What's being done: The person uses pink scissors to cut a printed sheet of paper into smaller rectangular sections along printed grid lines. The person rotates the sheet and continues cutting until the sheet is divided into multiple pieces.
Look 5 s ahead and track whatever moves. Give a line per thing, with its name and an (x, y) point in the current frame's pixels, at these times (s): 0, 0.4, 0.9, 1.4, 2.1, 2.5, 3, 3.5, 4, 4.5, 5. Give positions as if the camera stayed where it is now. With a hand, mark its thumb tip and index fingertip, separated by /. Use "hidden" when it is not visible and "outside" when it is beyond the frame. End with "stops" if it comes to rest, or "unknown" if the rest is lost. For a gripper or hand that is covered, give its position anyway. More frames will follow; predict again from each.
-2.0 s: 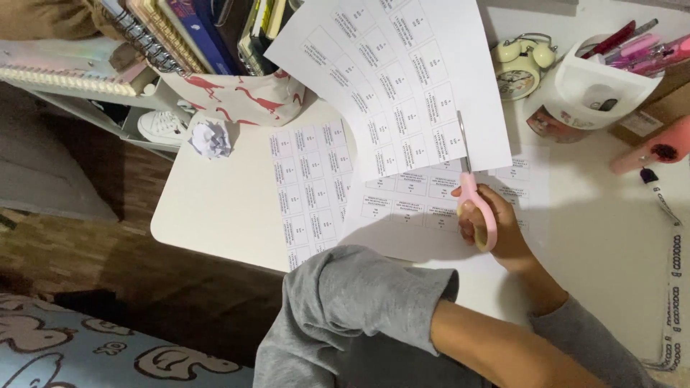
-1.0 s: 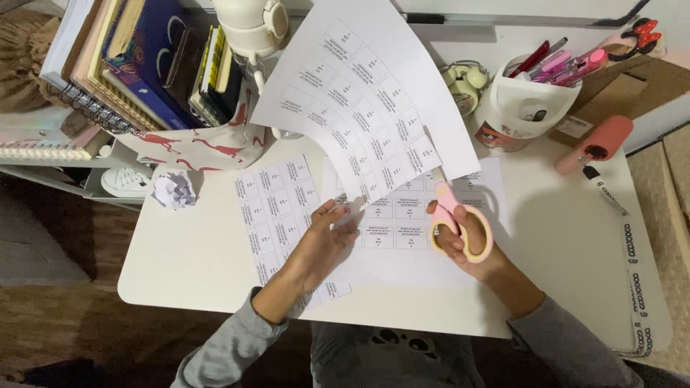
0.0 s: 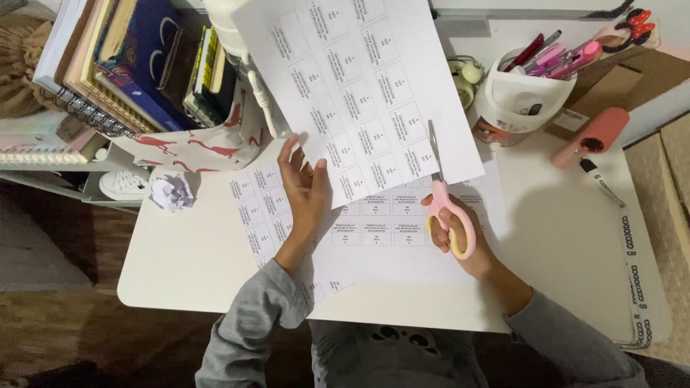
pink scissors: (441, 194) (442, 192) (445, 190) (442, 190) (441, 190) (441, 191) (440, 194) (437, 193) (434, 193) (454, 192) (456, 190)
printed label sheet with wide margins: (361, 95) (372, 101) (360, 106) (362, 105) (362, 106) (366, 107) (365, 107) (358, 107) (345, 104) (391, 117) (394, 118)
left hand: (319, 162)/(293, 137) (320, 167)/(325, 150) (318, 169)/(316, 147) (321, 171)/(319, 147) (316, 168)/(313, 145) (312, 168)/(311, 144) (309, 167)/(306, 143) (305, 164)/(303, 140) (298, 158)/(294, 132) (330, 177)/(331, 152) (327, 185)/(328, 161)
right hand: (442, 210)/(425, 204) (443, 211)/(427, 198) (448, 204)/(434, 204) (442, 206)/(431, 202) (438, 210)/(426, 201) (438, 211)/(424, 202) (436, 216)/(424, 207) (441, 217)/(427, 192) (449, 216)/(433, 186) (458, 211)/(432, 180) (452, 204)/(429, 186)

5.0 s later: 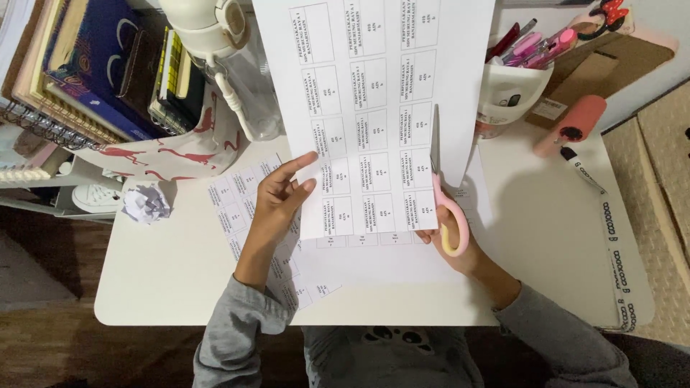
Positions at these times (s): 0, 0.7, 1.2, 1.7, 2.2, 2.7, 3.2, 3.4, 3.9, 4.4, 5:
pink scissors: (439, 186) (439, 187) (440, 187) (439, 190) (425, 196) stops
printed label sheet with wide margins: (372, 116) (372, 118) (372, 118) (371, 119) (351, 135) (348, 143) (353, 148) (355, 148) (354, 147) (352, 147) (356, 151)
left hand: (307, 189)/(307, 164) (310, 190)/(309, 164) (307, 191)/(306, 166) (306, 191)/(306, 166) (293, 173)/(291, 140) (310, 182)/(300, 149) (315, 187)/(303, 151) stops
right hand: (435, 202)/(412, 184) (434, 212)/(423, 192) (428, 221)/(424, 199) (430, 226)/(423, 196) (421, 224)/(411, 208) (423, 216)/(409, 209) (424, 207)/(409, 197) (422, 205)/(408, 198) (422, 203)/(409, 195) (415, 208)/(406, 202) (420, 218)/(408, 204)

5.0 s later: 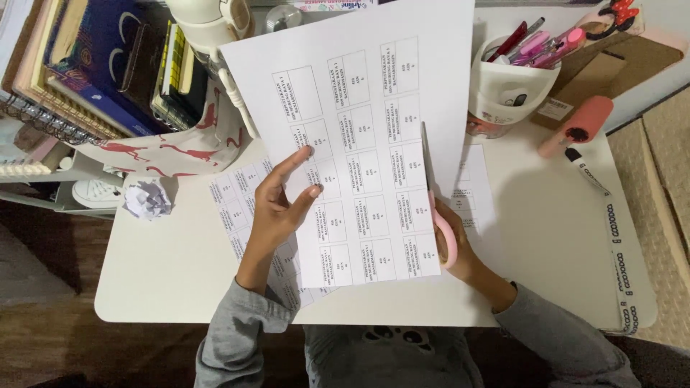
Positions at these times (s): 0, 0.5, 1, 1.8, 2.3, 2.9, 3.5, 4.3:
pink scissors: (432, 196) (437, 195) (437, 188) (438, 191) (439, 193) (448, 185) stops
printed label sheet with wide margins: (361, 149) (373, 160) (374, 163) (374, 162) (374, 163) (385, 182) (384, 182) (387, 190)
left hand: (319, 189)/(304, 149) (330, 197)/(323, 156) (331, 198)/(326, 156) (332, 199)/(326, 156) (333, 200)/(327, 157) (341, 205)/(341, 161) (338, 203)/(339, 158) (341, 206)/(343, 163)
right hand: (424, 217)/(412, 203) (426, 208)/(410, 203) (428, 204)/(415, 202) (422, 200)/(418, 202) (423, 209)/(420, 203) (438, 205)/(419, 186) (432, 195)/(417, 188) (437, 195)/(424, 191)

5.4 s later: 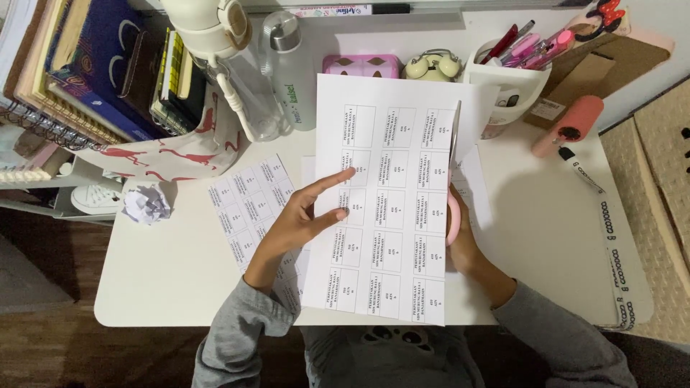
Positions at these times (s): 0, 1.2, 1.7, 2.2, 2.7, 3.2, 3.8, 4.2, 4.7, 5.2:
pink scissors: (452, 181) (449, 178) (459, 178) (466, 183) (443, 200) (427, 197) (422, 199) (423, 206) (418, 204) (422, 196)
printed label sheet with wide margins: (388, 196) (381, 179) (399, 157) (417, 152) (402, 163) (358, 149) (315, 122) (324, 123) (331, 120) (305, 111)
left hand: (346, 216)/(350, 171) (329, 197)/(314, 142) (324, 235)/(346, 213) (411, 288)/(406, 223) (417, 247)/(416, 205) (366, 207)/(379, 205) (307, 195)/(310, 177) (312, 200)/(323, 190) (309, 200)/(319, 189) (289, 193)/(291, 170)
right hand: (440, 187)/(421, 182) (442, 204)/(429, 196) (425, 202)/(443, 189) (431, 209)/(448, 175) (406, 220)/(424, 183) (402, 224)/(408, 200) (424, 224)/(399, 207) (438, 228)/(395, 207) (435, 228)/(391, 202) (436, 218)/(399, 191)

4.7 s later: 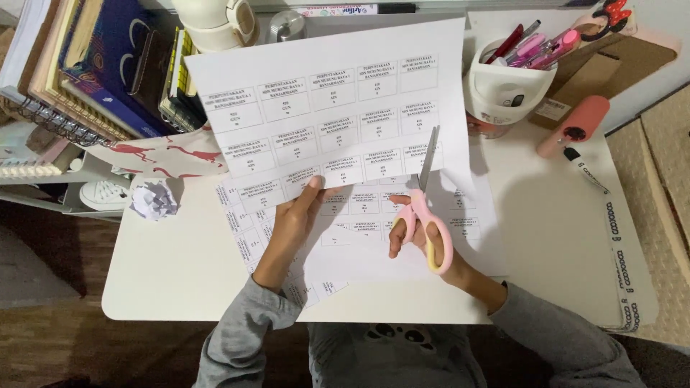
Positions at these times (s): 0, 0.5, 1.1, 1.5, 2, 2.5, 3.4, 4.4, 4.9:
pink scissors: (419, 200) (423, 193) (423, 188) (424, 188) (424, 188) (423, 187) (422, 187) (437, 192) (441, 188)
printed label sheet with wide margins: (334, 116) (308, 107) (304, 104) (305, 102) (304, 102) (299, 102) (299, 101) (333, 113) (338, 119)
left hand: (311, 195)/(321, 185) (291, 188)/(294, 166) (287, 187)/(290, 166) (286, 187)/(289, 168) (286, 186)/(288, 167) (284, 185)/(286, 168) (284, 185)/(286, 169) (297, 192)/(302, 177) (299, 196)/(305, 183)
right hand: (436, 224)/(392, 198) (437, 214)/(400, 187) (432, 209)/(403, 185) (433, 209)/(404, 184) (434, 210)/(407, 184) (429, 211)/(409, 183) (423, 212)/(409, 185) (441, 209)/(412, 197) (440, 207)/(423, 208)

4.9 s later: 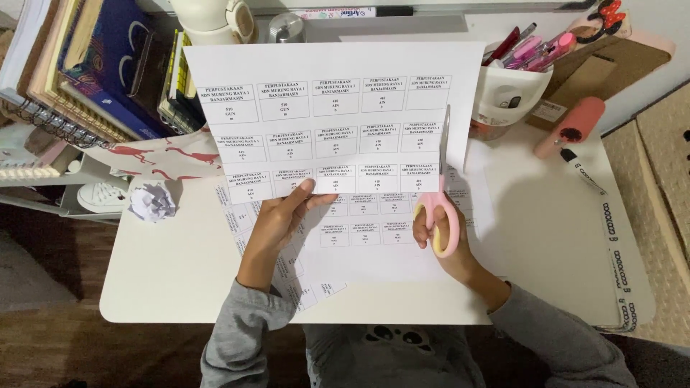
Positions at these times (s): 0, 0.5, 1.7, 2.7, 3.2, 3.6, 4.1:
pink scissors: (439, 190) (440, 187) (450, 188) stops
printed label sheet with wide margins: (336, 121) (336, 121) (347, 126) stops
left hand: (298, 197)/(304, 185) (299, 199)/(306, 190) (306, 193)/(320, 200) (311, 194)/(323, 207) (308, 197)/(318, 205) (307, 197)/(321, 199) (307, 195)/(321, 206)
right hand: (438, 208)/(421, 209) (435, 205)/(421, 200) (450, 202)/(426, 212) (439, 205)/(429, 200) (438, 203)/(427, 189) stops

